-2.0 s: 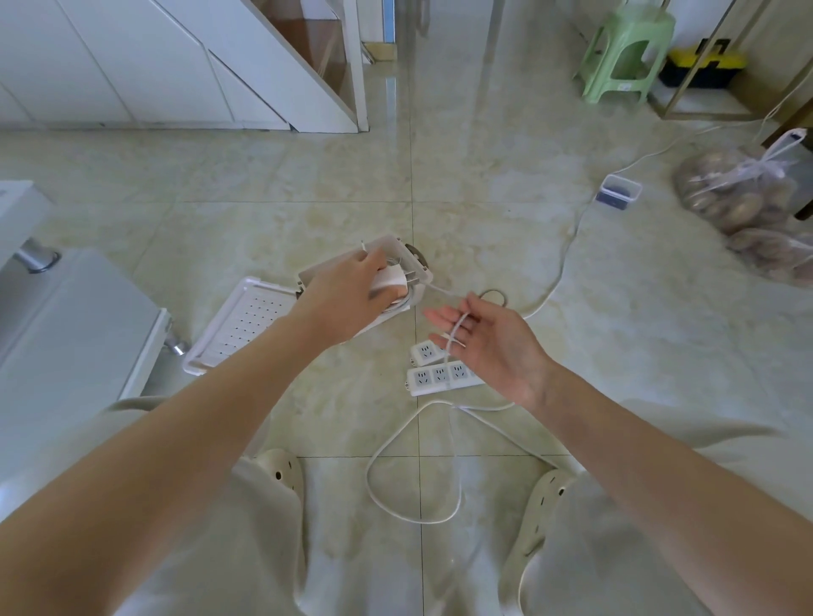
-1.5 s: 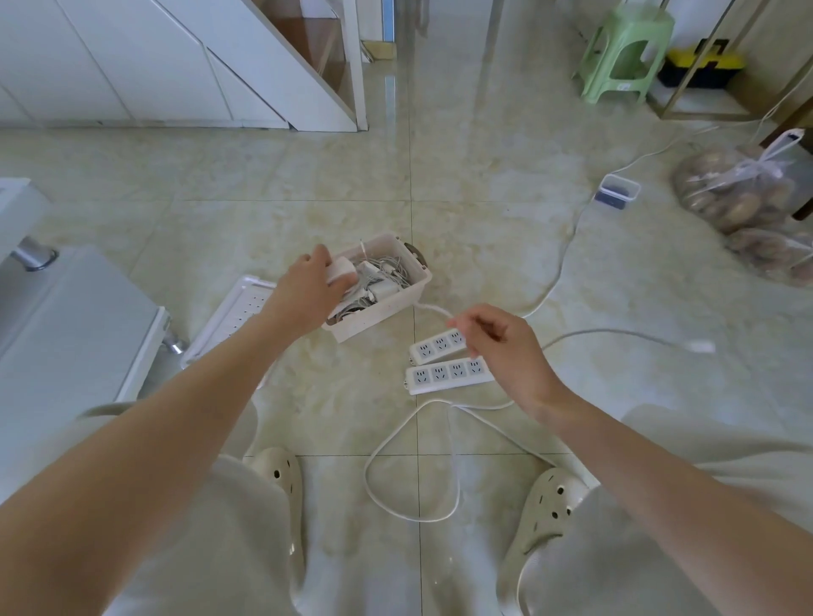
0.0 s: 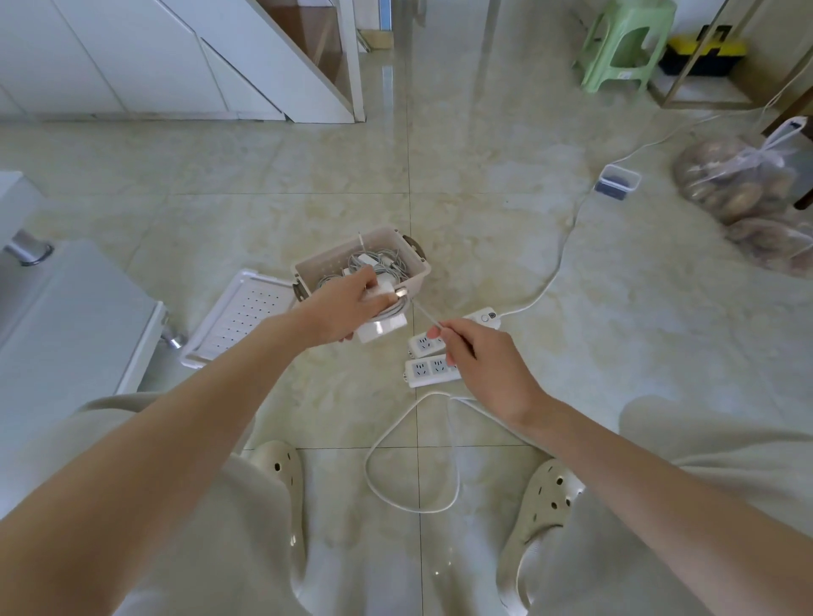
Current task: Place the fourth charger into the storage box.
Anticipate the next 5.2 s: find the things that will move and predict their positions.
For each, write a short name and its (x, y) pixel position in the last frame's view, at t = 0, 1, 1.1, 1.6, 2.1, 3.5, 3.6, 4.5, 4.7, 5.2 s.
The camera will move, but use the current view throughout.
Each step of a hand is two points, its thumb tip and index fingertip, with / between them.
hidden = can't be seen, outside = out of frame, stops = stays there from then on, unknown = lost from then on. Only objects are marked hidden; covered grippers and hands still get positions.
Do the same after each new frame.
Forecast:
white charger with cable: (381, 309) (450, 280) (459, 280) (473, 286) (451, 313) (421, 304) (416, 295) (428, 307) (427, 308) (420, 335)
left hand: (392, 293)/(373, 298) (445, 260)/(454, 259) (467, 261)/(459, 260) (463, 267)/(483, 260) (413, 281)/(441, 295) (420, 280)/(426, 283) (411, 269)/(422, 270) (418, 282)/(438, 296) (417, 284)/(433, 301) (420, 307)/(417, 323)
right hand: (447, 327)/(426, 333) (437, 322)/(438, 324) (436, 327)/(438, 323) (442, 341)/(435, 322) (484, 294)/(480, 307) (474, 326)/(474, 320) (457, 335)/(452, 326) (441, 337)/(441, 321) (460, 319)/(464, 305) (454, 308)/(459, 311)

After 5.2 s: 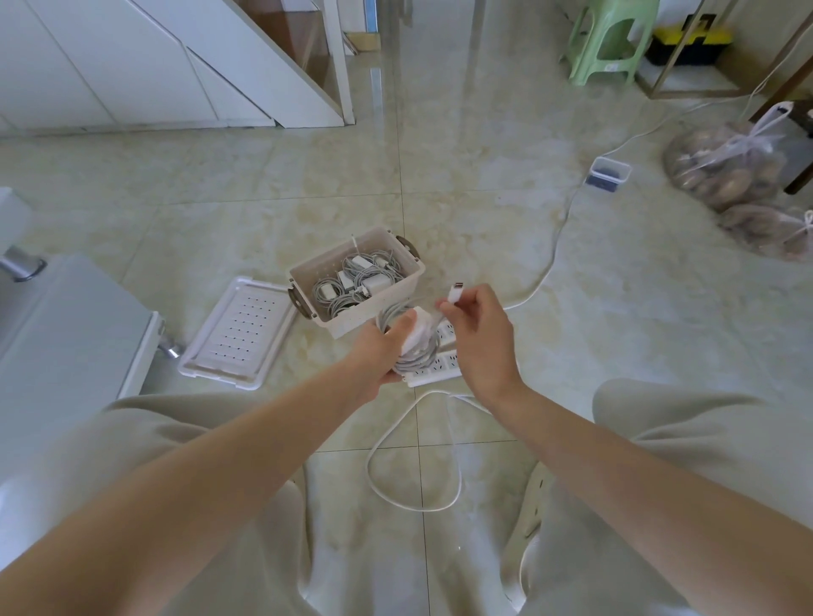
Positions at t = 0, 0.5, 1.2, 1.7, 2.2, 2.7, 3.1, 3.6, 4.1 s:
white charger with cable: (413, 334) (401, 298) (424, 308) (433, 304) (424, 320) (416, 311) (427, 329) (409, 341) (422, 316)
left hand: (412, 306)/(410, 322) (392, 275)/(399, 283) (417, 285)/(431, 299) (434, 284)/(421, 294) (418, 291)/(417, 310) (416, 291)/(415, 299) (428, 311)/(422, 310) (414, 309)/(414, 337) (425, 293)/(412, 298)
right hand: (445, 305)/(449, 308) (465, 314)/(460, 315) (441, 340)/(429, 344) (445, 343)/(446, 335) (444, 334)/(447, 325) (438, 349)/(443, 335) (463, 319)/(456, 310) (432, 329)/(421, 325) (458, 288)/(438, 309)

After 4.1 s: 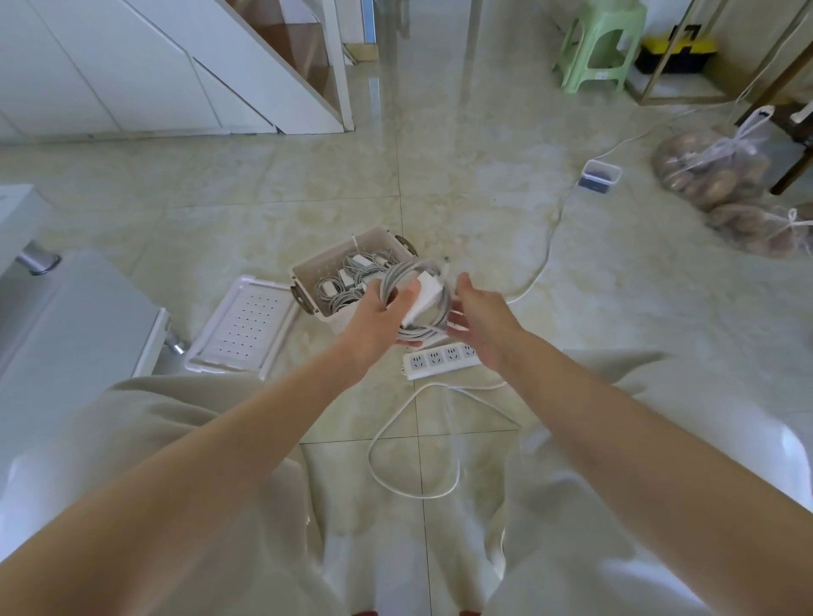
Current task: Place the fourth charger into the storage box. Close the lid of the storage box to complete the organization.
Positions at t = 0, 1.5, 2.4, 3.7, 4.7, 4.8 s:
white charger with cable: (420, 297) (346, 273) (334, 282) hidden hidden hidden
perforated plastic box lid: (244, 326) (244, 326) (252, 333) (353, 266) (355, 276) (355, 275)
left hand: (423, 275)/(411, 282) (325, 330)/(323, 314) (292, 360)/(278, 355) (349, 312)/(347, 308) (345, 298)/(348, 291) (342, 290)/(344, 286)
right hand: (454, 273)/(435, 292) (330, 276)/(362, 266) (345, 303)/(353, 304) (392, 272)/(397, 262) (391, 291)/(396, 276) (391, 288)/(397, 278)

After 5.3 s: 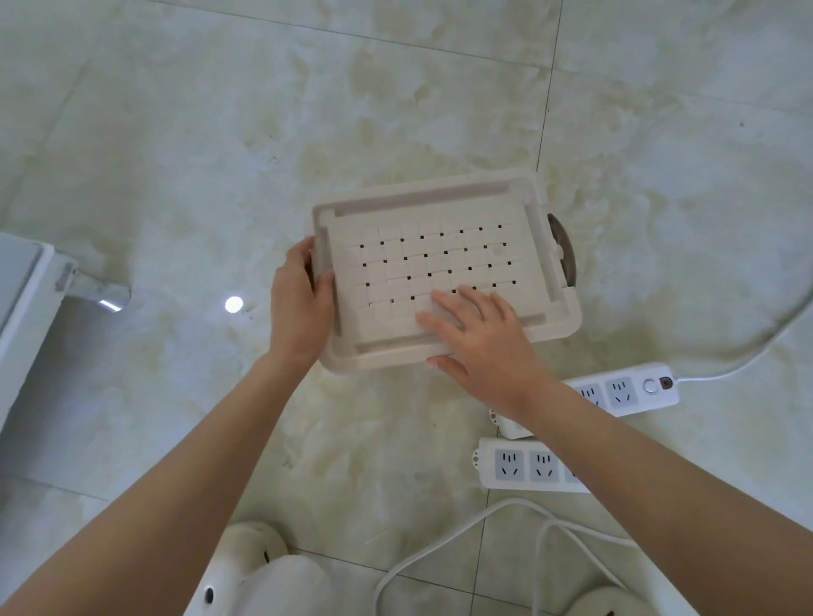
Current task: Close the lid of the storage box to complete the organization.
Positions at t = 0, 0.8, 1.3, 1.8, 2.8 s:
left hand: (320, 273)/(314, 237) (397, 319)/(397, 265) (434, 324)/(431, 265) (432, 326)/(429, 269) (335, 289)/(314, 287)
right hand: (430, 359)/(429, 326) (464, 317)/(452, 288) (555, 271)/(559, 249) (531, 297)/(530, 266) (403, 307)/(416, 245)

